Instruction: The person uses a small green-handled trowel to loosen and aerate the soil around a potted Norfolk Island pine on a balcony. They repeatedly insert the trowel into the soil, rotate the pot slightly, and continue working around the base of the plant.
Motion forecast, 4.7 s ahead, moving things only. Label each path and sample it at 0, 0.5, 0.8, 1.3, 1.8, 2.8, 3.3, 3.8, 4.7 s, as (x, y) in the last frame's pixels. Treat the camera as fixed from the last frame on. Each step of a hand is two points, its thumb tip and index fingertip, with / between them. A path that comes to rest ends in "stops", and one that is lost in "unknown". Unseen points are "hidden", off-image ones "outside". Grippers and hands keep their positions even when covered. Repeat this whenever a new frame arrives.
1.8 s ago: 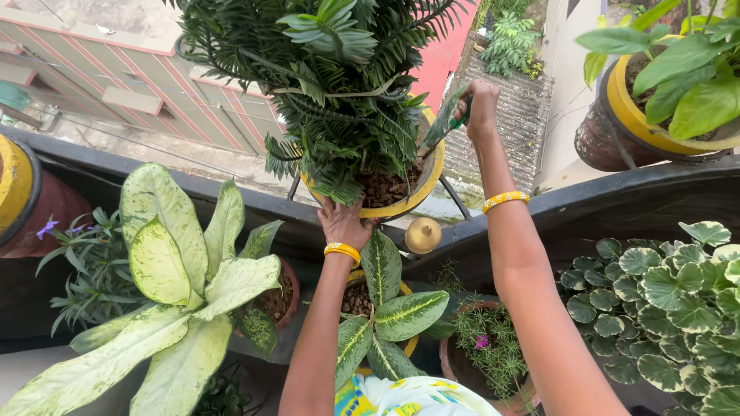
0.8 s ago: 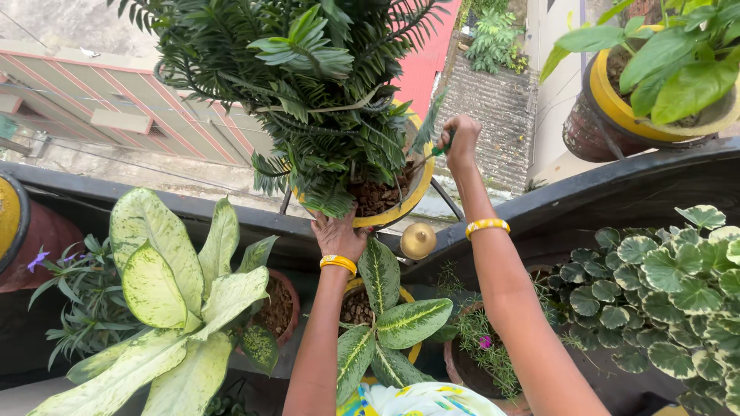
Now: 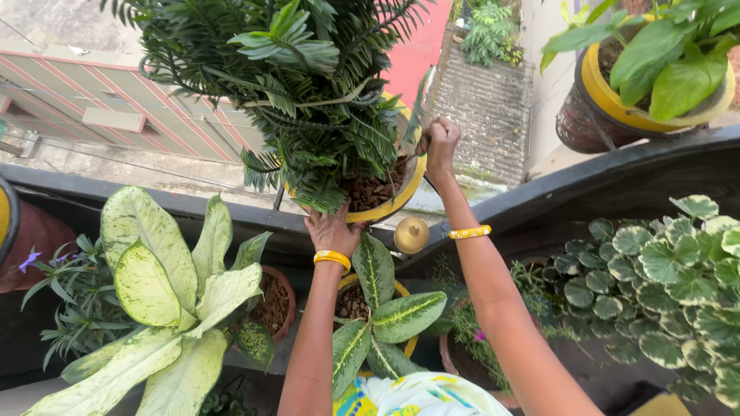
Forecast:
small green-handled trowel: (414, 151) (418, 177) (427, 139) (420, 165) (419, 135) (429, 165) (422, 185) (429, 188) (427, 160)
Norfolk Island pine in a yellow-rimmed pot: (354, 158) (356, 160) (356, 158) (355, 154) (358, 159) (362, 162) (363, 162) (370, 159) (358, 145)
left hand: (363, 222)/(346, 196) (365, 223)/(346, 196) (367, 223)/(348, 193) (364, 221)/(346, 193) (365, 224)/(348, 197) (368, 223)/(350, 195) (368, 225)/(352, 197) (373, 220)/(355, 196) (330, 195)/(320, 202)
right hand: (435, 126)/(428, 133) (435, 156)/(429, 162) (449, 121)/(442, 126) (438, 146)/(431, 151) (431, 112)/(424, 119) (445, 138)/(439, 143) (433, 169)/(428, 175) (441, 166)/(433, 169) (432, 152)/(429, 158)

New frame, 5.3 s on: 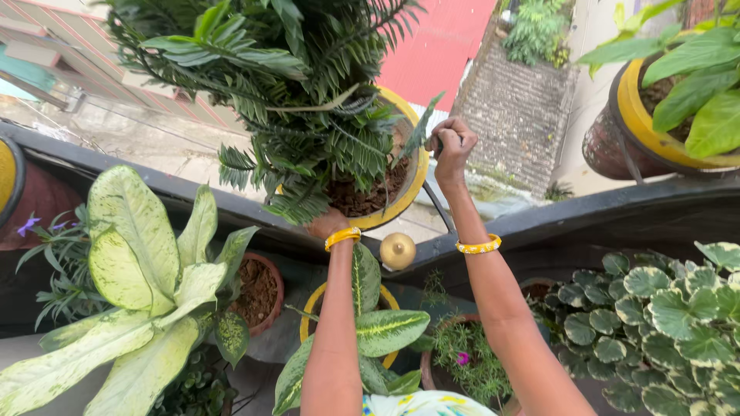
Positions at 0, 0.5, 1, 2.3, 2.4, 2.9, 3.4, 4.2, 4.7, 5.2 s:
small green-handled trowel: (424, 147) (447, 161) (424, 147) (432, 158) (444, 158) (438, 147) (454, 129) (441, 150) (444, 125) (424, 143)
left hand: (324, 202)/(316, 210) (316, 200)/(300, 200) (323, 204)/(313, 212) (324, 202)/(314, 212) (325, 203)/(314, 210) (321, 207)/(308, 210) (325, 204)/(312, 211) (318, 201)/(305, 200) (318, 206)/(293, 208) (327, 211)/(318, 220)
right hand: (445, 133)/(437, 136) (479, 151)/(476, 148) (451, 140)/(447, 140) (467, 147)/(463, 147) (478, 144)/(478, 143) (468, 132)/(463, 135) (493, 115)/(490, 115) (474, 136)/(470, 139) (468, 117)/(460, 118) (454, 133)/(451, 133)

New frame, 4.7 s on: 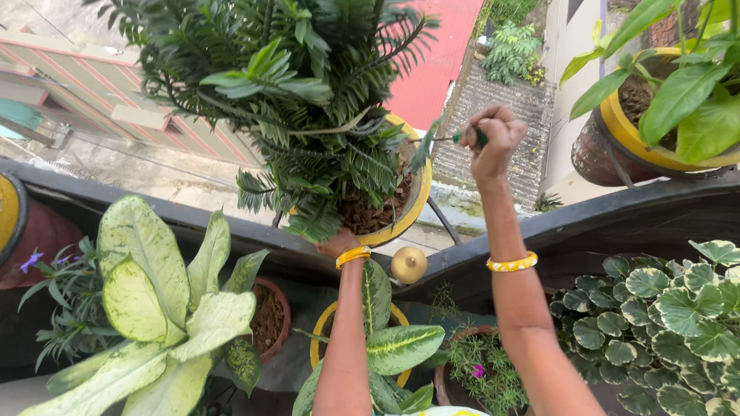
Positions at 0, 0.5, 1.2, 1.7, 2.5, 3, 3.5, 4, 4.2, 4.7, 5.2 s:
small green-handled trowel: (456, 138) (433, 156) (460, 132) (445, 176) (430, 169) (420, 156) (433, 167) (423, 156) (426, 150) (431, 153) (435, 161)
left hand: (329, 221)/(305, 225) (337, 227)/(328, 236) (329, 222)/(319, 223) (331, 221)/(321, 221) (331, 219)/(321, 220) (332, 224)/(323, 222) (335, 230)/(322, 224) (333, 224)/(326, 220) (330, 227)/(315, 226) (334, 228)/(298, 231) (335, 227)/(299, 233)
right hand: (479, 129)/(471, 130) (462, 144)/(459, 145) (488, 122)/(482, 121) (480, 159)/(476, 159) (463, 160)/(460, 159) (441, 129)/(436, 132) (454, 151)/(452, 150) (445, 133)/(436, 135) (458, 141)/(441, 140) (453, 135)/(452, 138) (458, 145)/(453, 144)

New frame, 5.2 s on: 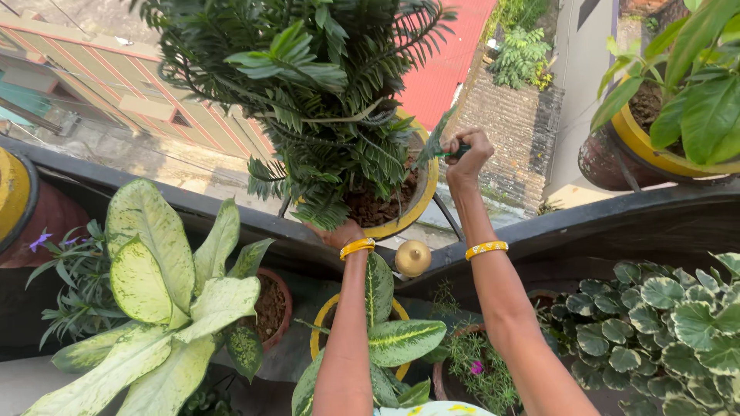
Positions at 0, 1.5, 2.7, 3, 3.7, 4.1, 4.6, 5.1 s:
left hand: (339, 216)/(303, 221) (337, 218)/(304, 224) (334, 219)/(303, 220) (334, 219)/(304, 222) (331, 217)/(301, 219) (333, 220)/(302, 222) (311, 227)/(305, 217) (338, 221)/(299, 220)
right hand: (466, 139)/(461, 137) (473, 132)/(469, 133) (473, 154)/(469, 152) (460, 142)/(454, 145) (472, 146)/(467, 146) (447, 133)/(442, 134) (464, 150)/(455, 152) (468, 146)/(462, 146)

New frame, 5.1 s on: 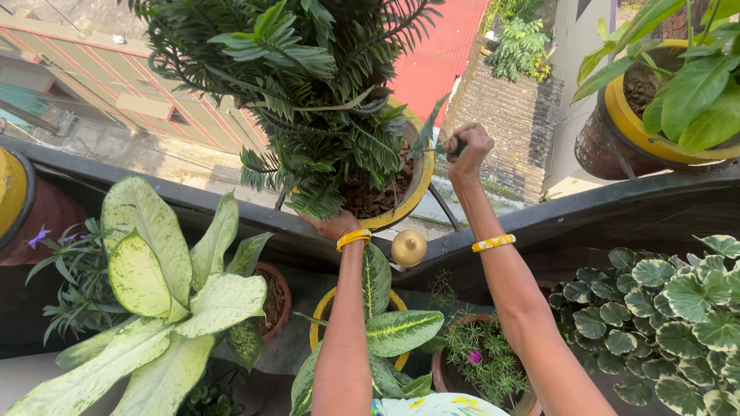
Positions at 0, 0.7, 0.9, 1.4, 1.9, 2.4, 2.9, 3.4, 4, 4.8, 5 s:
small green-handled trowel: (441, 149) (439, 144) (445, 154) (420, 148) (431, 164) (415, 170) (435, 190) (416, 185) (425, 195) (422, 194) (414, 189)
right hand: (464, 133)/(459, 133) (460, 130)/(455, 130) (476, 140)/(471, 138) (441, 133)/(435, 137) (461, 154)/(459, 152) (433, 161)/(426, 159) (458, 195)/(448, 194) (424, 188)/(421, 176) (438, 210)/(439, 198) (433, 206)/(436, 201) (423, 209)/(426, 206)

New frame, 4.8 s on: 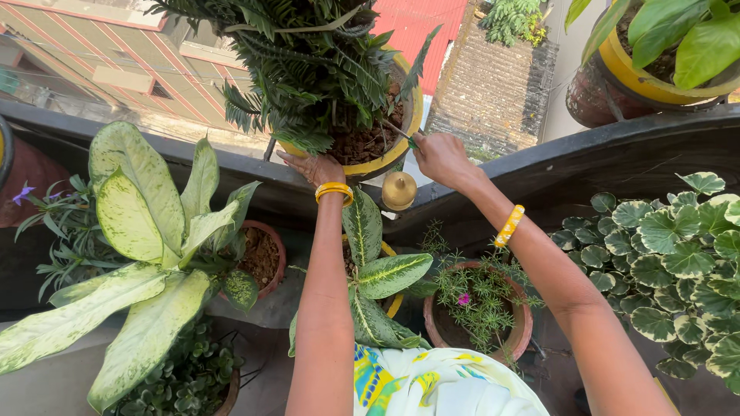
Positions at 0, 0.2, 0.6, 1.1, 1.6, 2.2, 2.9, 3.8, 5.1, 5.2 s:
small green-handled trowel: (408, 139) (401, 135) (405, 132) (393, 126) (413, 131) (397, 143) (396, 128) (409, 141) (400, 144) (403, 146)
left hand: (323, 156)/(279, 156) (326, 163)/(281, 159) (327, 158)/(284, 160) (324, 158)/(301, 148) (324, 153)/(277, 149) (326, 158)/(285, 151) (323, 162)/(277, 154) (328, 160)/(285, 152) (324, 156)/(275, 152) (327, 161)/(278, 152)
right hand: (420, 149)/(422, 145) (410, 154)/(413, 152) (409, 139)/(414, 143) (395, 130)/(397, 131) (421, 140)/(421, 136) (401, 147)/(401, 140) (402, 135)/(400, 133) (412, 149)/(412, 148) stops

